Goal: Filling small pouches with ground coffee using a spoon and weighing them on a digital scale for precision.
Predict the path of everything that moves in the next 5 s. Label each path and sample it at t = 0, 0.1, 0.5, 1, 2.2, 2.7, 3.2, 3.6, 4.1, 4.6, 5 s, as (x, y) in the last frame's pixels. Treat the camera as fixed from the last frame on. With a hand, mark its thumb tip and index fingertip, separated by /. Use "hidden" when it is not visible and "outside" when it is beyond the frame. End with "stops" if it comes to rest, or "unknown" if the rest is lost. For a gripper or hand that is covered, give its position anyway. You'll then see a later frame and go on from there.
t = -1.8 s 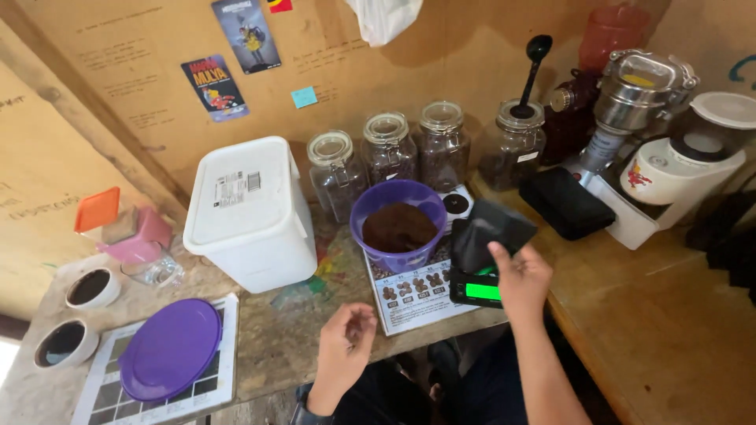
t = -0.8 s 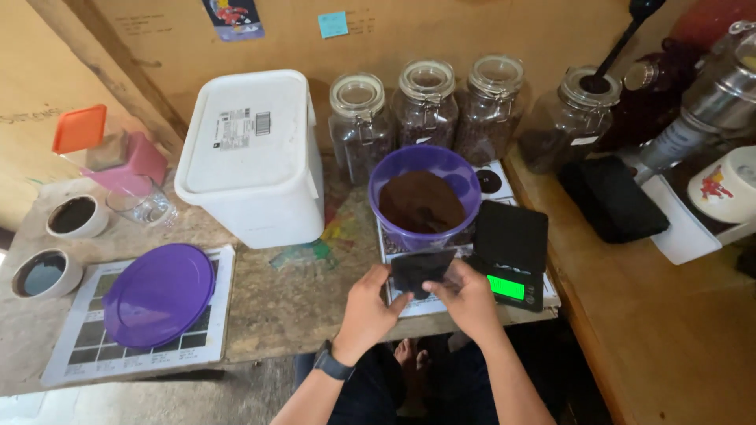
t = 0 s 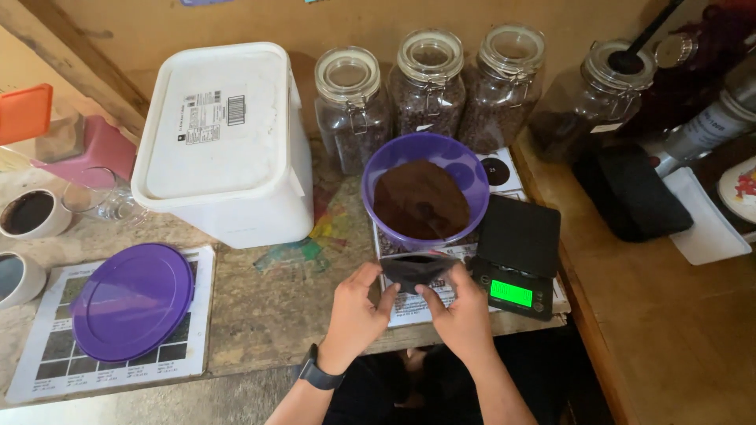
black coffee pouch: (417, 272) (417, 273) (417, 274) (416, 267) (413, 268) (418, 271) (415, 272) (415, 281) (434, 282) (439, 280) (426, 281)
left hand: (395, 285)/(387, 281) (397, 291)/(392, 268) (398, 291)/(395, 261) (400, 289)/(390, 259) (404, 291)/(394, 254) (404, 297)/(390, 260) (405, 299)/(382, 259) (403, 282)/(395, 249) (425, 285)/(429, 280) (423, 281)/(432, 275) (424, 275)/(424, 278)
right hand: (419, 287)/(434, 266) (415, 290)/(433, 254) (415, 290)/(435, 255) (412, 293)/(439, 261) (419, 290)/(431, 280) (421, 292)/(437, 288) (423, 291)/(439, 266) (450, 278)/(447, 267) (443, 285)/(438, 283) (443, 284)/(442, 272) (407, 289)/(424, 280)

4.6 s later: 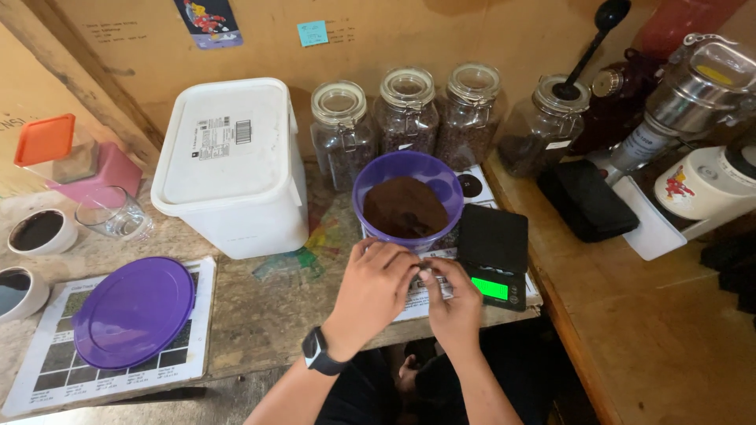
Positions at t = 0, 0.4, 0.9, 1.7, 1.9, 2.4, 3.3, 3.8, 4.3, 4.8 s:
black coffee pouch: (423, 268) (413, 275) (414, 277) (414, 284) (413, 283) (408, 278) (406, 278) (404, 276) (411, 277) (408, 281)
left hand: (409, 267)/(416, 262) (409, 262)/(410, 265) (413, 265)/(411, 269) (406, 267)/(412, 270) (395, 269)/(408, 270) (392, 263)/(396, 259) (389, 260)/(380, 261) (395, 263)/(390, 260) (407, 269)/(401, 270) (409, 270)/(405, 273)
right hand: (426, 272)/(425, 263) (396, 288)/(412, 280) (399, 289)/(413, 280) (421, 280)/(419, 280) (419, 281)/(417, 282) (420, 279)/(423, 284) (427, 278)/(429, 280) (424, 263)/(421, 265) (430, 268)/(428, 272) (418, 272)/(420, 276)

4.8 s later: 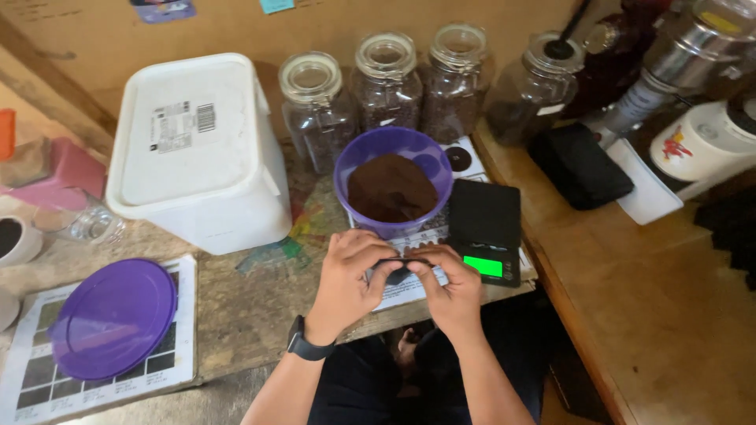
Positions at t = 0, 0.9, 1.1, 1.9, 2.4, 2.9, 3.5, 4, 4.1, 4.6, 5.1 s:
black coffee pouch: (399, 270) (507, 296) (565, 319) outside outside outside stops
left hand: (399, 259)/(395, 263) (506, 331)/(493, 309) (558, 353)/(565, 308) outside outside/(675, 415) outside/(666, 408) outside/(676, 415) outside/(673, 409) outside/(672, 406) outside/(660, 407) (598, 414)/(611, 385)
right hand: (410, 261)/(411, 264) (540, 315)/(572, 294) (545, 346)/(586, 308) outside outside outside outside outside outside outside outside

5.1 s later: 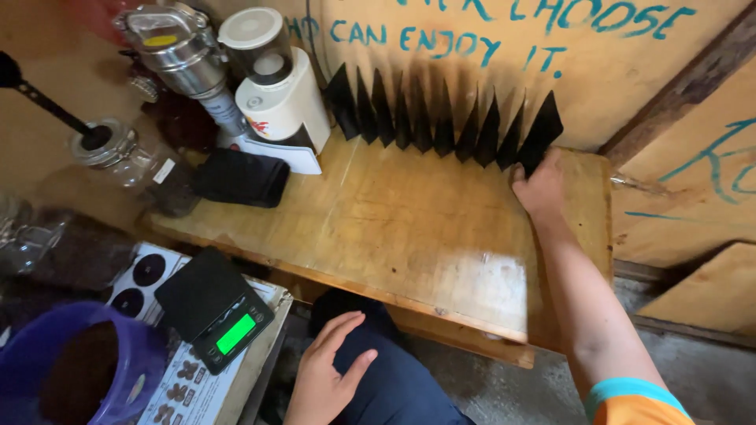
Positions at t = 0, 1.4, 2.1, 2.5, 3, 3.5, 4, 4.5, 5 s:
black coffee pouch: (241, 177) (241, 177) (233, 178) (250, 168) (226, 170) (95, 305) outside outside outside
left hand: (370, 348)/(364, 317) outside outside outside outside outside outside outside outside
right hand: (520, 165)/(543, 154) (459, 192)/(463, 193) (254, 190)/(252, 160) (271, 181)/(281, 178) (260, 162)/(250, 156) (129, 265)/(117, 263) (42, 330)/(16, 312) outside outside

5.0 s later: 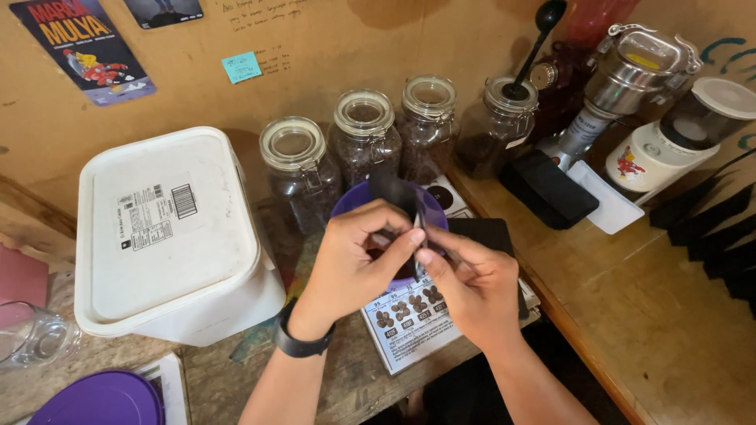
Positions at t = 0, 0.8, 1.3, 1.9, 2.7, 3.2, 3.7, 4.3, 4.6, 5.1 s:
black coffee pouch: (399, 203) (394, 187) (388, 185) (373, 192) (393, 194) (381, 191) (382, 183) (368, 179) (357, 167) (351, 157)
left hand: (421, 233)/(413, 242) (412, 228)/(404, 244) (430, 230)/(423, 239) (386, 183)/(325, 160) (362, 178)/(354, 173) (325, 180)/(330, 185) (334, 174)/(320, 164) (414, 194)/(331, 174) (404, 188)/(317, 154) (397, 201)/(321, 139)
right hand: (421, 258)/(424, 231) (437, 232)/(431, 245) (425, 240)/(421, 253) (408, 241)/(394, 250) (424, 237)/(421, 217) (424, 231)/(420, 215) (424, 228)/(416, 219) (398, 236)/(395, 218) (410, 240)/(415, 210) (416, 234)/(409, 218)

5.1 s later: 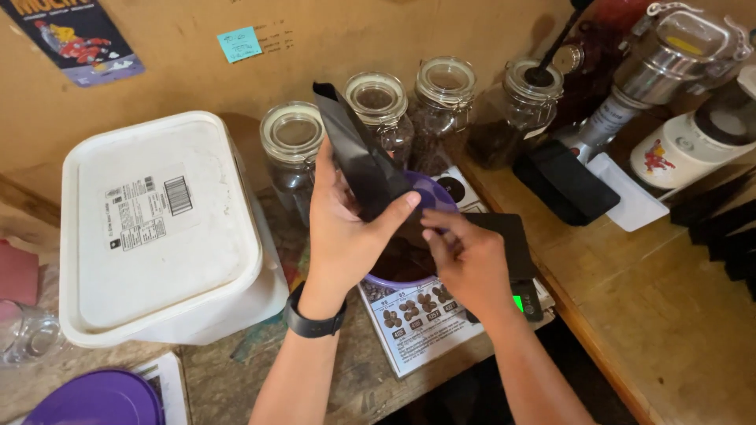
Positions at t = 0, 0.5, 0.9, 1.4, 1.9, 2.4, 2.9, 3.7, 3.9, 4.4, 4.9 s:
black coffee pouch: (366, 156) (354, 152) (358, 149) (338, 153) (325, 162) (345, 162) (391, 182) (389, 187) (385, 185) (388, 192) (377, 218)
purple bowl of ground coffee: (402, 233) (402, 233) (402, 233) (402, 233) (402, 233) (402, 233) (402, 233) (402, 233) (401, 234) (412, 272) (414, 270)
small dark spoon: hidden hidden hidden (392, 246) (402, 241) (430, 234) (440, 245) hidden hidden hidden (426, 285)
left hand: (413, 201)/(330, 128) (411, 191)/(337, 129) (411, 192)/(331, 125) (386, 174)/(297, 131) (359, 151)/(301, 149) (390, 163)/(324, 152) (413, 173)/(395, 177) (401, 170)/(400, 184) (399, 171)/(399, 184) (404, 179)/(405, 190) (396, 203)/(385, 207)
right hand: (429, 234)/(423, 217) (436, 253)/(435, 266) (439, 216)/(437, 219) (420, 252)/(426, 261) (432, 242)/(420, 243) (471, 241)/(459, 241) (481, 252)/(471, 251) (444, 249)/(455, 228) (448, 253)/(464, 220) (462, 284)/(473, 253) (438, 284)/(440, 279)

